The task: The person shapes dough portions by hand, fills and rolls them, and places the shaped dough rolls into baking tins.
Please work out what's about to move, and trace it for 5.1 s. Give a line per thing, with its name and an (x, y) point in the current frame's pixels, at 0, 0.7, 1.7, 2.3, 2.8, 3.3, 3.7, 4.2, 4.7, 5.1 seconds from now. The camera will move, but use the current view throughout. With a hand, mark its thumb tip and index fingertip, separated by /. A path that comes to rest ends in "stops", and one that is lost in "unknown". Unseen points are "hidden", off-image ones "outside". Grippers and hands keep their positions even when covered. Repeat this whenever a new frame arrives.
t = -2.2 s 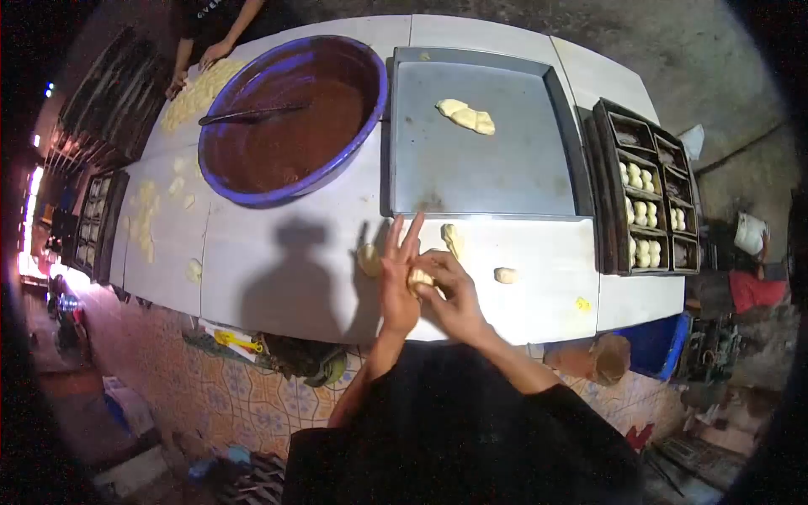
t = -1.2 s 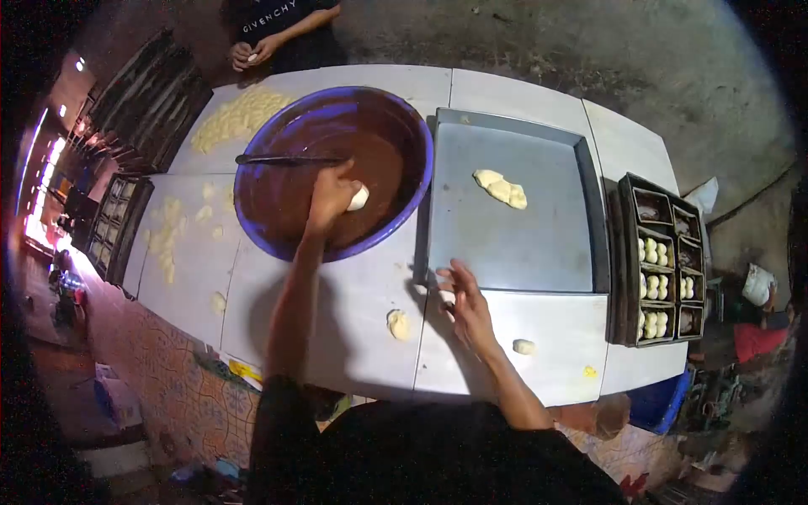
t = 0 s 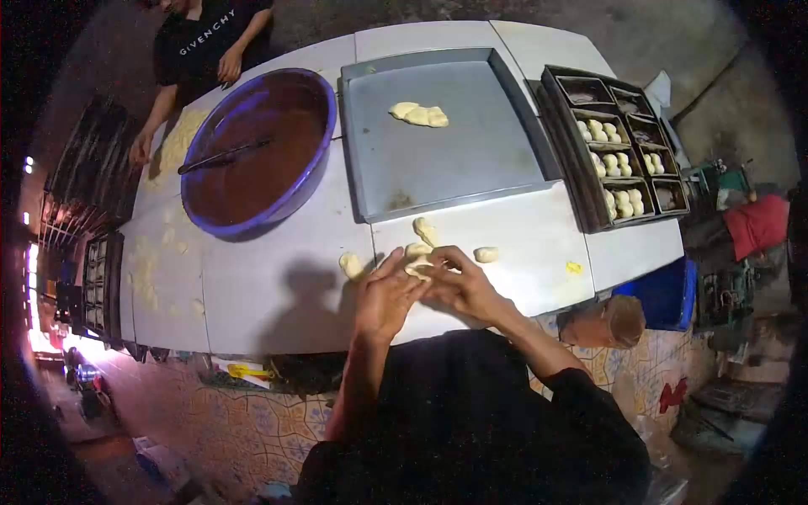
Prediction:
pale dough portion: (419, 270) (458, 300) (491, 276) (618, 196) (675, 151) hidden hidden hidden hidden hidden
small shaped dough roll: (486, 255) (486, 255) (492, 247) (485, 268) (671, 152) hidden hidden hidden hidden hidden
pale dough portion: (418, 250) (418, 250) (418, 250) (418, 250) (418, 253) (438, 252) (463, 251) (388, 251) (296, 176) (354, 186)
left hand: (412, 272)/(401, 243) (457, 293)/(448, 283) (493, 316)/(500, 303) (442, 293)/(448, 289) (426, 236)/(401, 233) (446, 256)/(440, 254) (447, 262)/(435, 239) (365, 239)/(377, 233) (296, 125)/(307, 159) (304, 166)/(342, 167)
right hand: (432, 285)/(425, 273) (463, 289)/(460, 266) (500, 253)/(492, 239) (490, 274)/(489, 265) (673, 152)/(674, 145) (606, 193)/(598, 178) (456, 256)/(451, 237) (368, 262)/(367, 237) (387, 196)/(376, 172) (382, 188)/(370, 190)

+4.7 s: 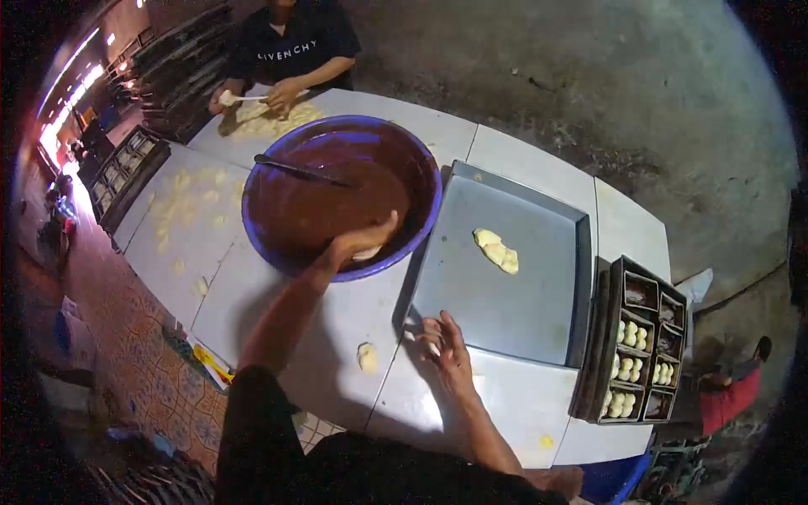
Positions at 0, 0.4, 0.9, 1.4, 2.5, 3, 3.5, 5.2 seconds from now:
pale dough portion: (366, 252) (420, 316) (454, 404) (443, 424) hidden (439, 387) stops
pale dough portion: (433, 348) (433, 348) (433, 348) (433, 348) (431, 380) (390, 236) (392, 254) (438, 387)
left hand: (394, 206)/(382, 237) (392, 279)/(418, 288) (444, 408)/(447, 388) (443, 419)/(436, 388) (429, 376)/(424, 370) (371, 206)/(387, 222) (398, 244)/(396, 244) (373, 363)/(367, 348)
right hand: (448, 350)/(444, 308) (442, 327)/(428, 315) (456, 410)/(464, 394) (447, 411)/(455, 385) (451, 365)/(443, 352) (466, 350)/(450, 303) (440, 332)/(448, 306) (434, 396)/(437, 372)

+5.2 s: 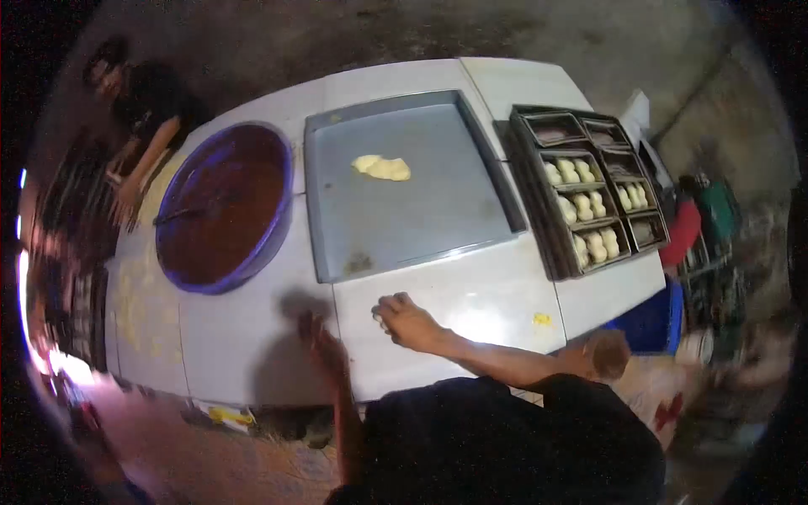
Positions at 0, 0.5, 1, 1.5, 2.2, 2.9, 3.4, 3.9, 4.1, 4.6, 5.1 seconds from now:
pale dough portion: (383, 321) (628, 255) (660, 225) hidden hidden hidden hidden hidden hidden hidden hidden
pale dough portion: (383, 318) (627, 255) (660, 225) hidden hidden hidden hidden hidden hidden hidden hidden
pale dough portion: hidden (404, 327) (489, 290) (410, 314) (270, 239) (339, 282) (401, 337) (402, 328) stops
pale dough portion: (399, 170) (399, 170) (399, 170) (399, 170) (399, 170) (399, 170) (399, 170) (399, 170) (399, 170) (434, 215) (408, 273)
left hand: (335, 331)/(322, 320) (425, 312)/(425, 313) (512, 279)/(493, 257) (393, 314)/(396, 309) (257, 185)/(271, 205) (332, 293)/(338, 281) (387, 327)/(390, 328) (360, 310)/(339, 286) (361, 233)/(353, 204) (379, 187)/(378, 156) (405, 271)/(399, 264)
right hand: (390, 330)/(377, 305) (610, 269)/(614, 242) (617, 245)/(617, 225) (403, 311)/(395, 286) (347, 272)/(349, 226) (355, 312)/(339, 290) (394, 333)/(389, 330) (400, 333)/(381, 300) (397, 222)/(385, 194) (424, 215)/(419, 200) (408, 263)/(402, 251)

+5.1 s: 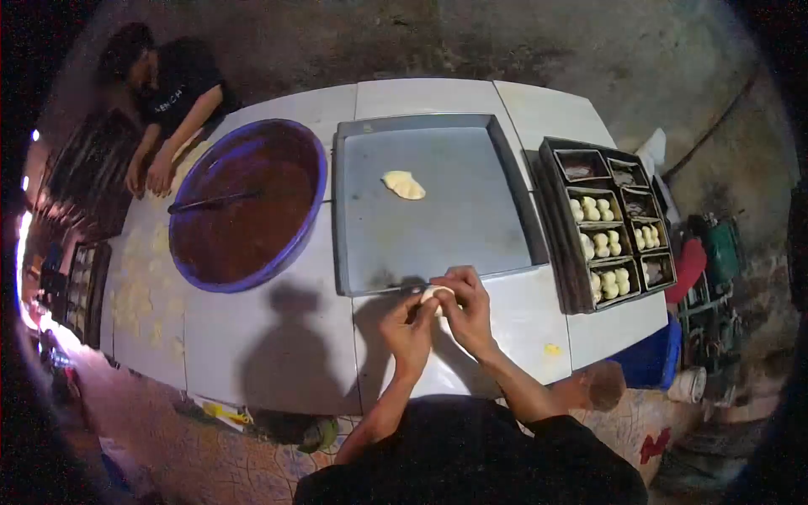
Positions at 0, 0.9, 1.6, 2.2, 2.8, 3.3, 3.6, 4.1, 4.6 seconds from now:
pale dough portion: (416, 347) (416, 347) (416, 347) (416, 347) (416, 347) (433, 369) (637, 290) (658, 262) hidden
pale dough portion: (436, 298) (285, 247) (394, 304) (422, 336) (411, 328) (428, 368) (632, 289) (655, 264) hidden
left hand: (436, 298)/(430, 290) (291, 198)/(296, 236) (332, 309)/(375, 287) (413, 336)/(413, 329) (366, 347)/(348, 329) (389, 347)/(382, 339) (409, 348)/(401, 342) (378, 338)/(378, 332) (386, 220)/(382, 189)
right hand: (441, 291)/(436, 277) (383, 299)/(385, 263) (407, 295)/(399, 296) (425, 335)/(422, 327) (415, 346)/(402, 324) (437, 376)/(428, 359) (632, 301)/(634, 276) (656, 255)/(657, 245) (399, 196)/(407, 184)

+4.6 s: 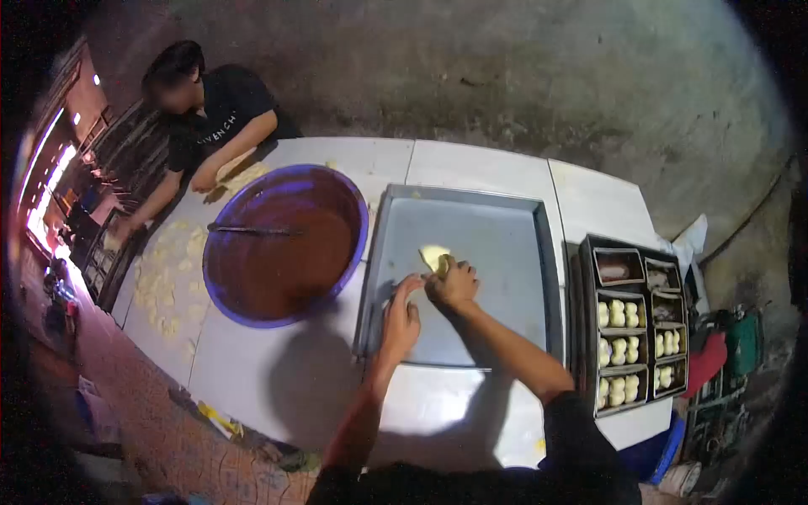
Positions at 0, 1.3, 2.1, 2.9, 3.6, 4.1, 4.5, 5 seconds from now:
pale dough portion: (443, 265) (398, 406) (312, 298) (426, 414) (417, 411) stops
pale dough portion: (431, 255) (431, 255) (431, 255) (431, 255) (431, 255) (428, 252) (430, 350) (410, 381)
left hand: (413, 303)/(415, 274) (391, 405)/(393, 400) (332, 255)/(328, 288) (419, 418)/(422, 409) (371, 405)/(353, 383) (390, 365)/(392, 358) (419, 362)/(414, 341) (344, 379)/(393, 373)
right hand: (432, 276)/(442, 264) (391, 417)/(393, 385) (410, 366)/(426, 320) (430, 414)/(426, 405) (419, 418)/(409, 389) (432, 267)/(421, 249) (424, 354)/(434, 332) (391, 399)/(393, 348)

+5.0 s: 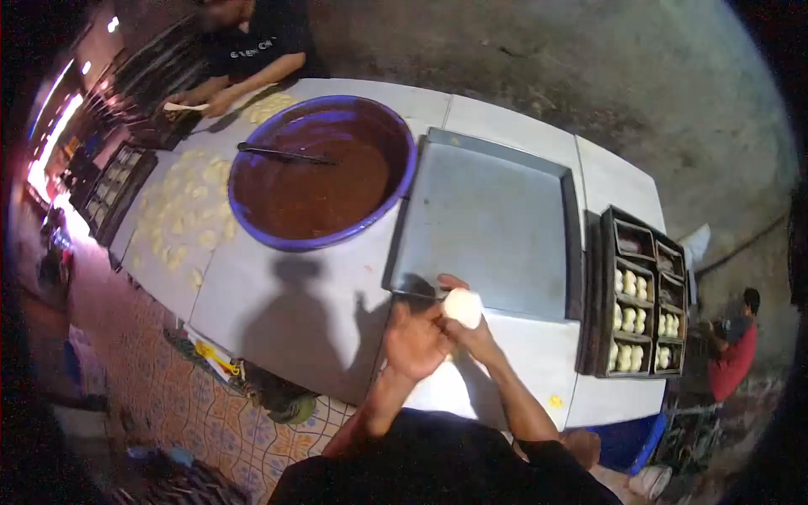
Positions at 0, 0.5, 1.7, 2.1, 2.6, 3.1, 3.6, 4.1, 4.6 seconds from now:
gray metal baking tray: (489, 225) (489, 225) (489, 225) (489, 225) (489, 225) (489, 225) (488, 231) (483, 173) (460, 147)
pale dough portion: (445, 353) (445, 353) (445, 353) (445, 353) (583, 381) (685, 351) hidden hidden hidden
pale dough portion: (462, 308) (352, 220) (449, 373) (438, 344) (586, 381) (685, 351) hidden hidden hidden
left hand: (395, 300)/(447, 297) (367, 176)/(361, 214) (444, 368)/(441, 353) (415, 360)/(413, 347) (445, 362)/(448, 352) (485, 355)/(479, 344) (446, 404)/(439, 393) (260, 348)/(261, 343) (204, 258)/(198, 251)
right hand: (454, 319)/(446, 273) (449, 284)/(458, 247) (451, 370)/(452, 342) (443, 355)/(428, 335) (575, 394)/(574, 374) (680, 354)/(702, 337) (530, 301)/(516, 306) (536, 209)/(528, 217) (449, 245)/(452, 240)

